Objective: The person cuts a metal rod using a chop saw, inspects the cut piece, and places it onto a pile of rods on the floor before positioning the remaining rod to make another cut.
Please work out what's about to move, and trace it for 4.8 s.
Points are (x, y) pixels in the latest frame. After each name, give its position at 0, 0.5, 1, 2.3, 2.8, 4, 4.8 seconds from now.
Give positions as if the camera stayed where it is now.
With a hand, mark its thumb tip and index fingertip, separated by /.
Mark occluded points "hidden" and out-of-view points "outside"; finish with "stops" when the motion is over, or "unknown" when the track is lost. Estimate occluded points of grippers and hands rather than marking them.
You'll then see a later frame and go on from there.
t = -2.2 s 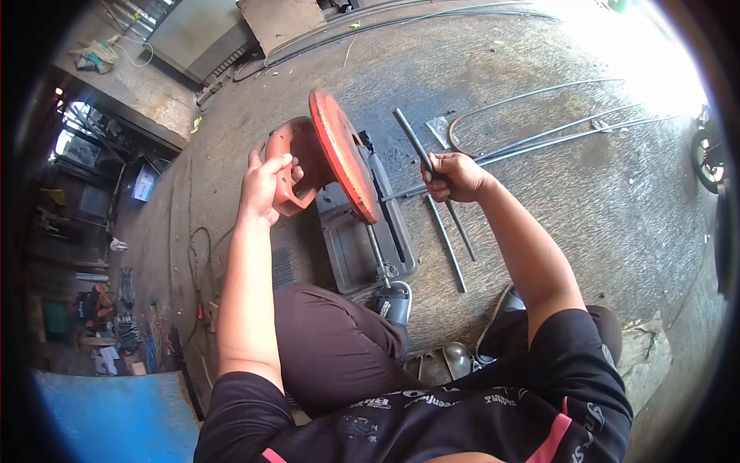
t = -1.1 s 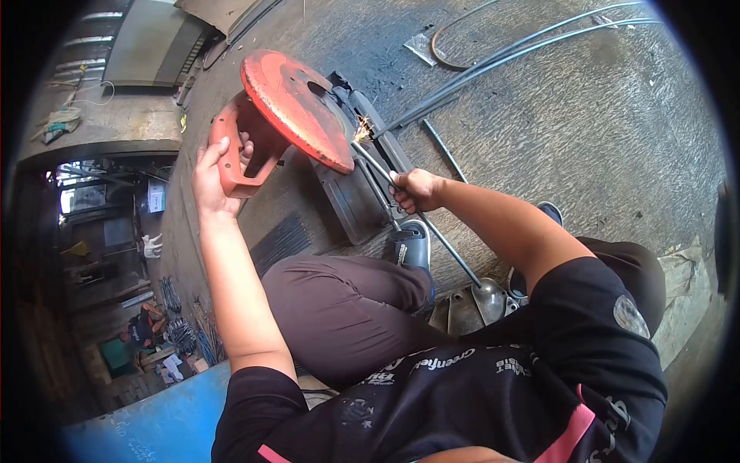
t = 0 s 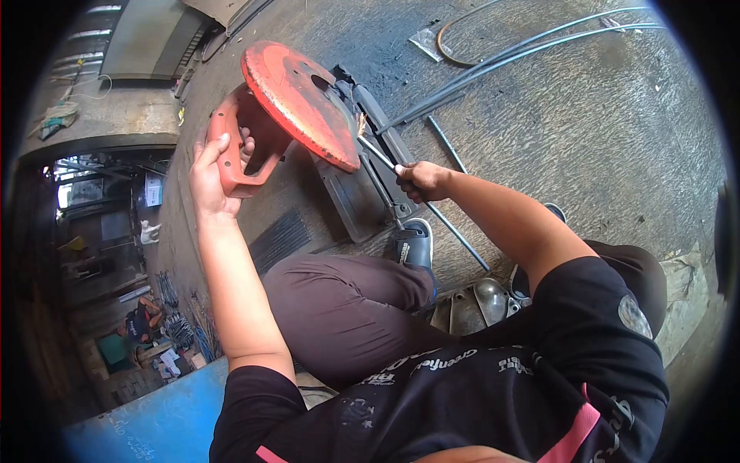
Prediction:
left hand: (225, 136)/(222, 119) (226, 136)/(221, 117) (225, 135)/(221, 117) (227, 136)/(219, 119) (226, 136)/(218, 119) (226, 138)/(208, 127) (226, 138)/(212, 124)

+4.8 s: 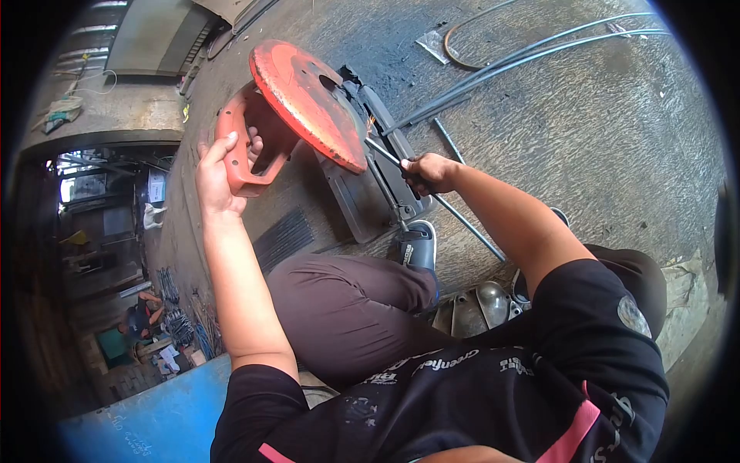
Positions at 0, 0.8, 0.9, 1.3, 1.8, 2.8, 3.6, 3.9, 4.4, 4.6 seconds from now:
short gray metal rod: (435, 193) (433, 189) (433, 189) (434, 187) (433, 188) (433, 192) (462, 84) (448, 93) stops
right hand: (400, 162)/(405, 177) (399, 165)/(405, 173) (398, 165)/(405, 173) (398, 165)/(408, 171) (396, 169)/(408, 170) (401, 159)/(403, 181) (408, 104)/(417, 104) (399, 113)/(406, 112) stops

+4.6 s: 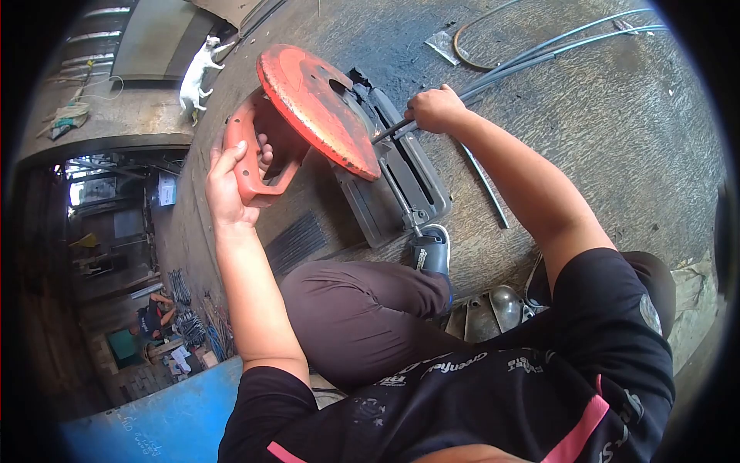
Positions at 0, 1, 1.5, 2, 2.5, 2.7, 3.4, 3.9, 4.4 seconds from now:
short gray metal rod: (460, 95) (455, 86) (465, 76) (459, 85) (457, 94) stops
right hand: (412, 119)/(419, 119) (399, 116)/(413, 112) (415, 101)/(429, 101) (409, 111)/(424, 110) (403, 120)/(417, 118) stops

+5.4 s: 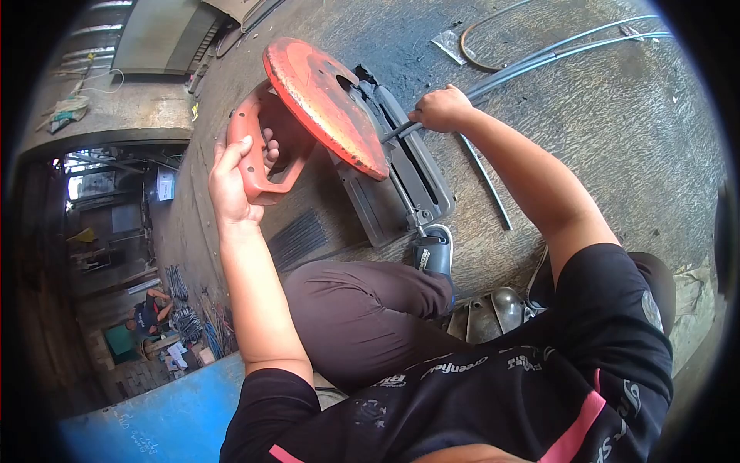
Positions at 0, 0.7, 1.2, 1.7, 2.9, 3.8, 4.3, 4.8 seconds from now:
short gray metal rod: (466, 95) (465, 94) (465, 94) (477, 77) (463, 92) stops
right hand: (412, 119)/(426, 118) (411, 118)/(426, 116) (411, 120)/(426, 117) (425, 99)/(439, 97) (410, 116)/(425, 114) stops

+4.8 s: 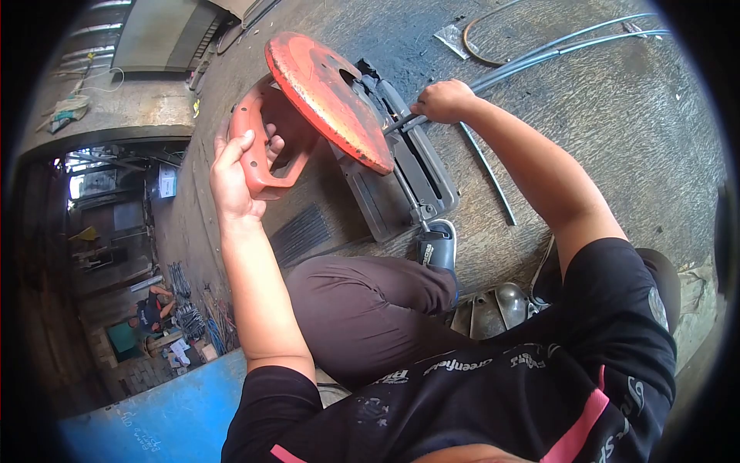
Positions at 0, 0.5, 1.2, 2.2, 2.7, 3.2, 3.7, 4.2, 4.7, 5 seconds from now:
short gray metal rod: (468, 88) (471, 90) (427, 83) (263, 283) (282, 294) (281, 301) (284, 303) (274, 319) (280, 316) (286, 308)
left hand: (247, 133)/(247, 112) (248, 135)/(244, 112) (219, 125)/(195, 112) (183, 283)/(194, 265) (107, 307)/(86, 268) (110, 316)/(80, 304) (112, 314)/(83, 292) (108, 315)/(83, 281) (111, 310)/(103, 320) (106, 319)/(103, 309)
right hand: (414, 110)/(428, 109) (416, 114)/(430, 113) (399, 14)/(408, 86) (301, 299)/(323, 260) (305, 330)/(309, 311) (302, 335)/(306, 312) (304, 342)/(311, 314) (286, 350)/(295, 322) (283, 351)/(294, 306) (292, 334)/(306, 316)

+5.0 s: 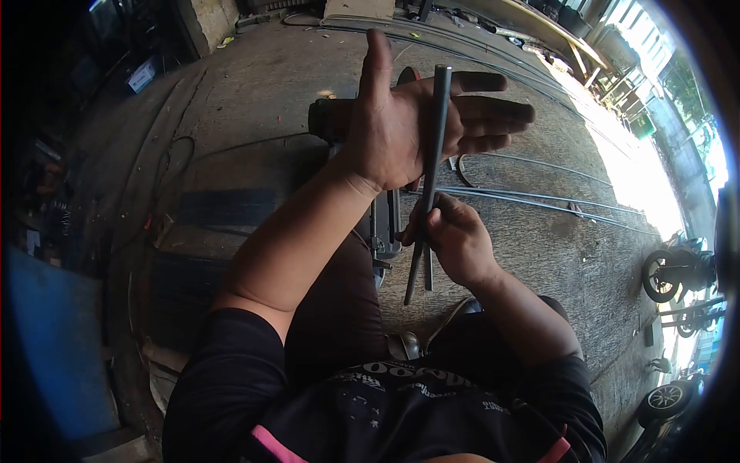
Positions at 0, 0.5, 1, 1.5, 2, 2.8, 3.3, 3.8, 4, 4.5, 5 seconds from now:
short gray metal rod: (429, 191) (470, 169) (537, 130) (487, 132) (430, 132) (400, 164) (397, 171) (398, 168) (400, 169) (473, 150) (453, 243)
left hand: (353, 34)/(498, 92) (357, 37)/(475, 74) (305, 54)/(373, 56) (448, 95)/(463, 77) (440, 101)/(439, 101) (317, 50)/(436, 64) (319, 53)/(444, 68) (323, 49)/(448, 70) (324, 49)/(447, 70) (346, 54)/(361, 59) (386, 80)/(385, 83)
right hand: (429, 206)/(410, 211) (481, 172)/(459, 173) (579, 155)/(570, 140) (525, 156)/(512, 145) (464, 146)/(448, 154) (399, 179)/(399, 187) (388, 188)/(402, 190) (397, 183)/(398, 193) (401, 180)/(395, 192) (480, 145)/(463, 152) (453, 244)/(452, 247)

